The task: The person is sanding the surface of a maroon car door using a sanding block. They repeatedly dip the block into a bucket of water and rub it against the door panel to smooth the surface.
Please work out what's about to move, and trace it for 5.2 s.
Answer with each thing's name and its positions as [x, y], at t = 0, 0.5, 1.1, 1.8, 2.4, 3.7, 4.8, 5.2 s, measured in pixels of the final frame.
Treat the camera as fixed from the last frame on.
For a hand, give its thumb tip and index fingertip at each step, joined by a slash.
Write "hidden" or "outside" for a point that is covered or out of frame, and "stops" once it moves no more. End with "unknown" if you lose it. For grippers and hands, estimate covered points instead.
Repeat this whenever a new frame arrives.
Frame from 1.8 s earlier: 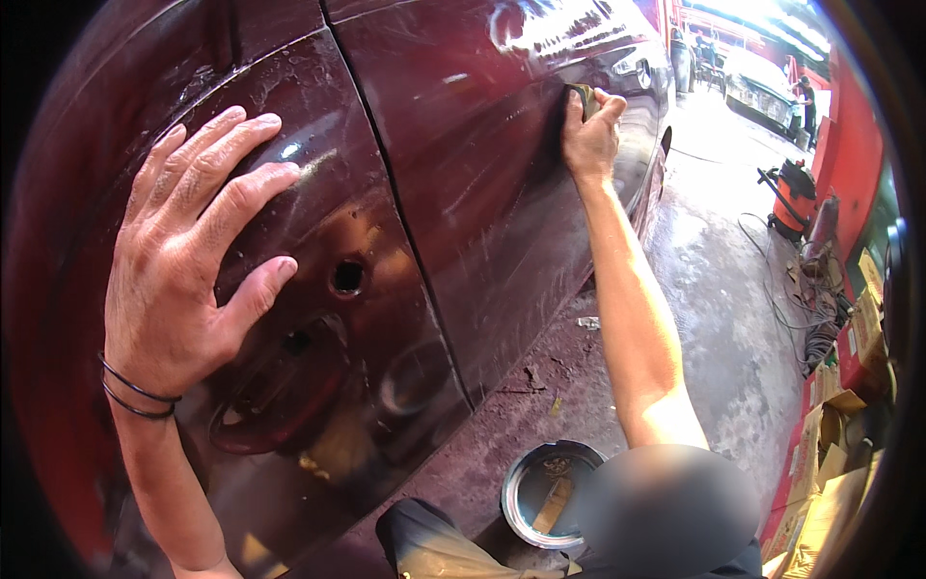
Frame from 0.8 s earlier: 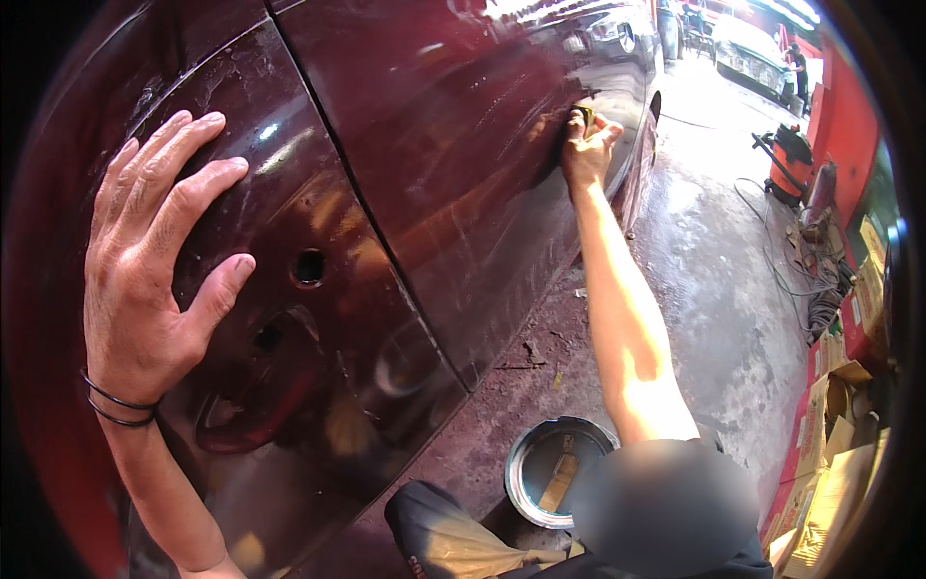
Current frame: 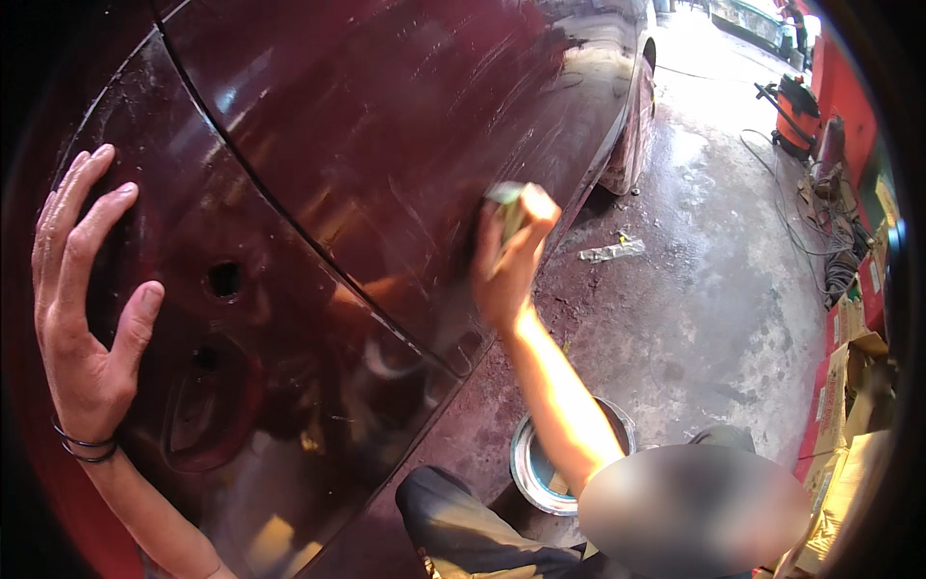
green sanding block: [509, 211] [465, 280] [433, 172] [437, 309] [552, 153] [446, 189] [542, 16] [356, 119]
gray sandpaper sheet with yellow backing: [501, 201] [455, 269] [420, 162] [424, 304] [544, 142] [433, 177] [532, 13] [334, 108]
left hand: [132, 278]/[120, 182] [131, 272]/[127, 179] [132, 252]/[123, 170] [123, 248]/[118, 157] [127, 254]/[118, 170] [150, 262]/[128, 176] [177, 252]/[152, 160] [165, 246]/[145, 157]
right hand: [488, 212]/[528, 191] [444, 278]/[483, 259] [412, 179]/[446, 135] [411, 326]/[430, 303] [530, 145]/[563, 139] [412, 193]/[460, 159] [517, 5]/[554, 6] [326, 135]/[348, 70]

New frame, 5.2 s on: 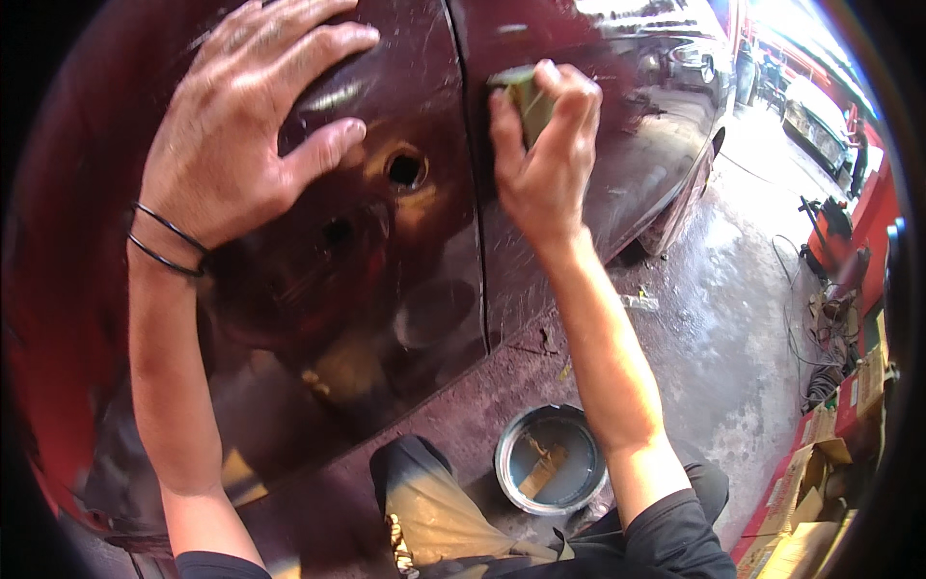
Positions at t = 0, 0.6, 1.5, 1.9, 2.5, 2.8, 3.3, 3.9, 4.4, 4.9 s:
green sanding block: [527, 104] [511, 162] [505, 119] [619, 82] [528, 180] [652, 132] [656, 172] [578, 225] [555, 257] [560, 272]
gray sandpaper sheet with yellow backing: [514, 88] [497, 146] [490, 102] [612, 73] [520, 166] [647, 125] [652, 165] [578, 214] [555, 247] [558, 264]
left hand: [337, 113]/[375, 30] [350, 135]/[372, 38] [336, 121]/[367, 33] [342, 130]/[376, 42] [293, 130]/[336, 35] [301, 132]/[337, 38] [320, 131]/[353, 39] [288, 113]/[328, 21] [285, 103]/[326, 16] [297, 103]/[335, 16]
right hand: [494, 104]/[539, 68] [481, 168]/[515, 134] [473, 123]/[517, 84] [599, 70]/[627, 70] [501, 183]/[549, 158] [643, 126]/[667, 134] [651, 169]/[668, 176] [561, 218]/[598, 221] [539, 249]/[577, 251] [544, 264]/[580, 267]

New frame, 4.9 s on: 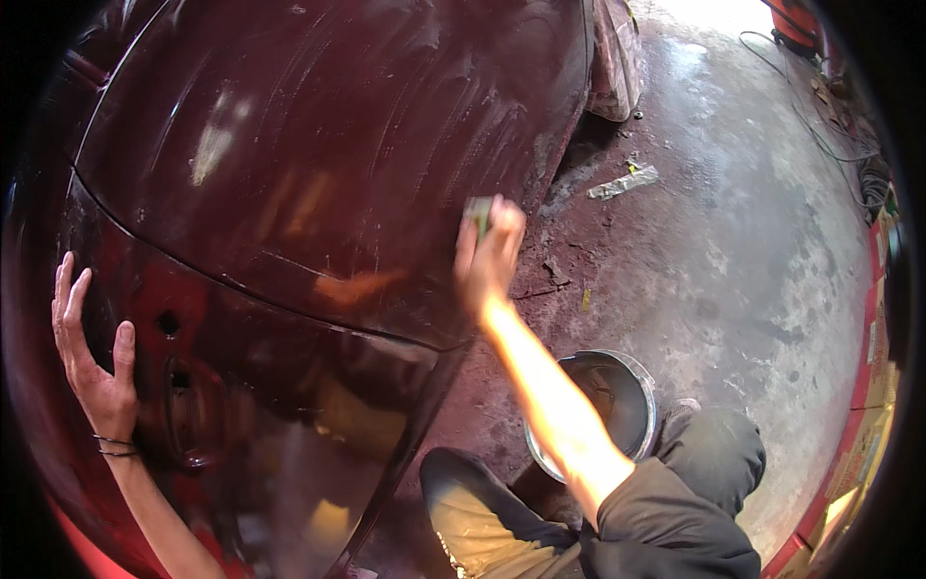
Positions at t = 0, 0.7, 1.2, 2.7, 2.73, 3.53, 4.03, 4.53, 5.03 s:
green sanding block: [482, 219] [438, 298] [377, 293] [480, 142] [461, 172] [521, 142] [482, 321] [562, 376] [573, 379]
gray sandpaper sheet with yellow backing: [475, 211] [429, 291] [366, 287] [472, 136] [452, 165] [515, 138] [473, 322] [558, 377] [570, 390]
left hand: [114, 320]/[81, 267] [112, 310]/[82, 259] [111, 310]/[81, 259] [115, 320]/[81, 266] [115, 321]/[81, 268] [113, 320]/[81, 270] [257, 386]/[228, 338] [563, 373]/[568, 370] [616, 400]/[615, 404]
right hand: [463, 221]/[499, 200] [427, 298]/[451, 276] [369, 314]/[373, 286] [459, 136]/[494, 132] [436, 175]/[474, 162] [498, 146]/[527, 142] [480, 301]/[481, 288] [555, 358]/[563, 359] [626, 402]/[639, 374]

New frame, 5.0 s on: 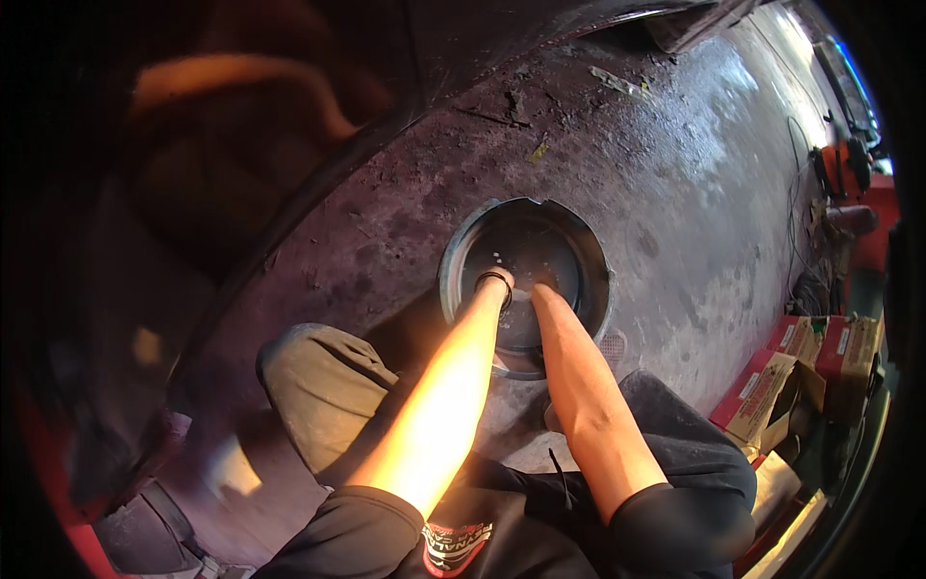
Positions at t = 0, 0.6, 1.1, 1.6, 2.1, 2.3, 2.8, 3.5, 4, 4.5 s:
green sanding block: [516, 222] [567, 239] [601, 218] [580, 238] [586, 229] [587, 235] [585, 240] [591, 238] [557, 218] [519, 219]
gray sandpaper sheet with yellow backing: [504, 235] [542, 273] [537, 254] [537, 232] [511, 213] [512, 215] [490, 227] [524, 245] [507, 215] [499, 208]
left hand: [492, 266]/[484, 269] [531, 219]/[559, 230] [533, 252]/[530, 252] [546, 251]/[529, 249] [498, 221]/[499, 203] [499, 217]/[501, 201] [466, 188]/[504, 180] [521, 227]/[530, 221] [490, 205]/[500, 180] [490, 214]/[499, 179]
right hand: [496, 271]/[515, 249] [557, 274]/[549, 189] [587, 229]/[574, 191] [549, 222]/[553, 211] [564, 212]/[556, 191] [566, 226]/[549, 197] [541, 219]/[538, 218] [554, 233]/[553, 225] [558, 239]/[550, 163] [514, 246]/[538, 177]

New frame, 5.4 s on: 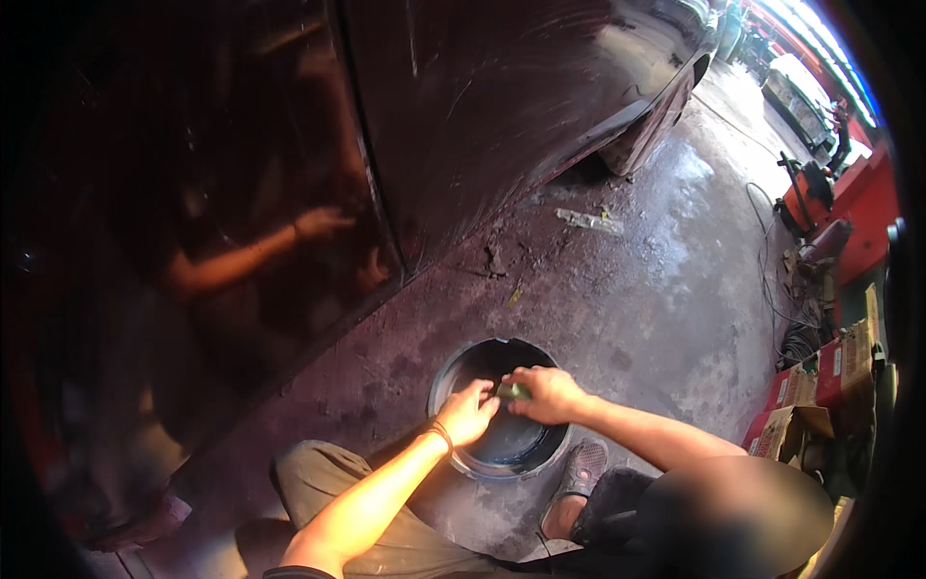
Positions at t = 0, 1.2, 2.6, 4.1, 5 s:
green sanding block: [514, 392] [615, 17] [493, 109] [526, 125] [448, 222]
gray sandpaper sheet with yellow backing: [505, 391] [606, 6] [491, 89] [526, 110] [445, 208]
right hand: [511, 407]/[507, 378] [591, 14]/[617, 13] [464, 97]/[518, 95] [512, 116]/[550, 128] [436, 223]/[482, 201]

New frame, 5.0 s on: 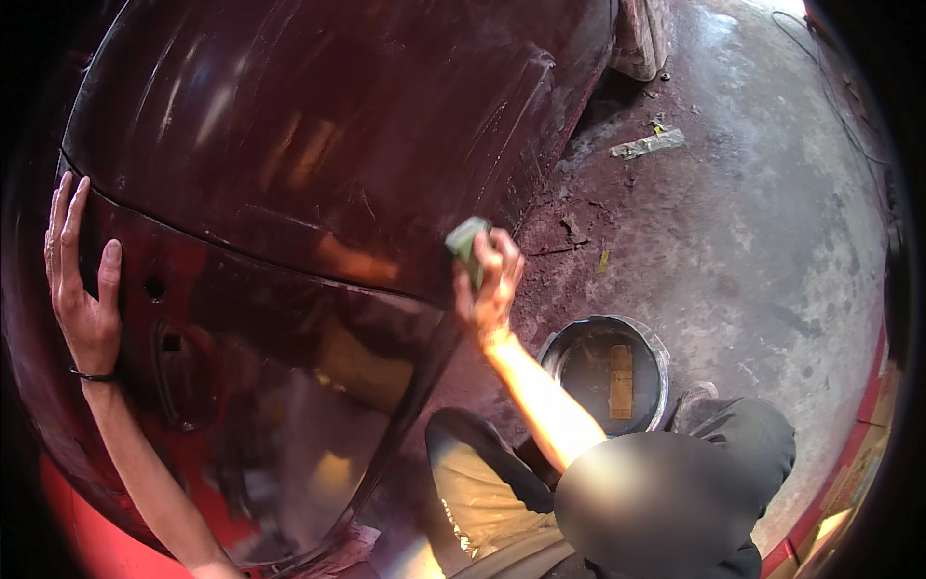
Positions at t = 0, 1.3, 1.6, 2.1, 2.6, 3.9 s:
green sanding block: [470, 248] [537, 91] [419, 225] [398, 164] [423, 115] [489, 123]
gray sandpaper sheet with yellow backing: [462, 237] [526, 87] [408, 214] [384, 153] [410, 103] [479, 116]
right hand: [466, 250]/[485, 218] [517, 105]/[541, 86] [414, 223]/[438, 192] [411, 170]/[423, 126] [427, 129]/[445, 87] [468, 129]/[502, 107]

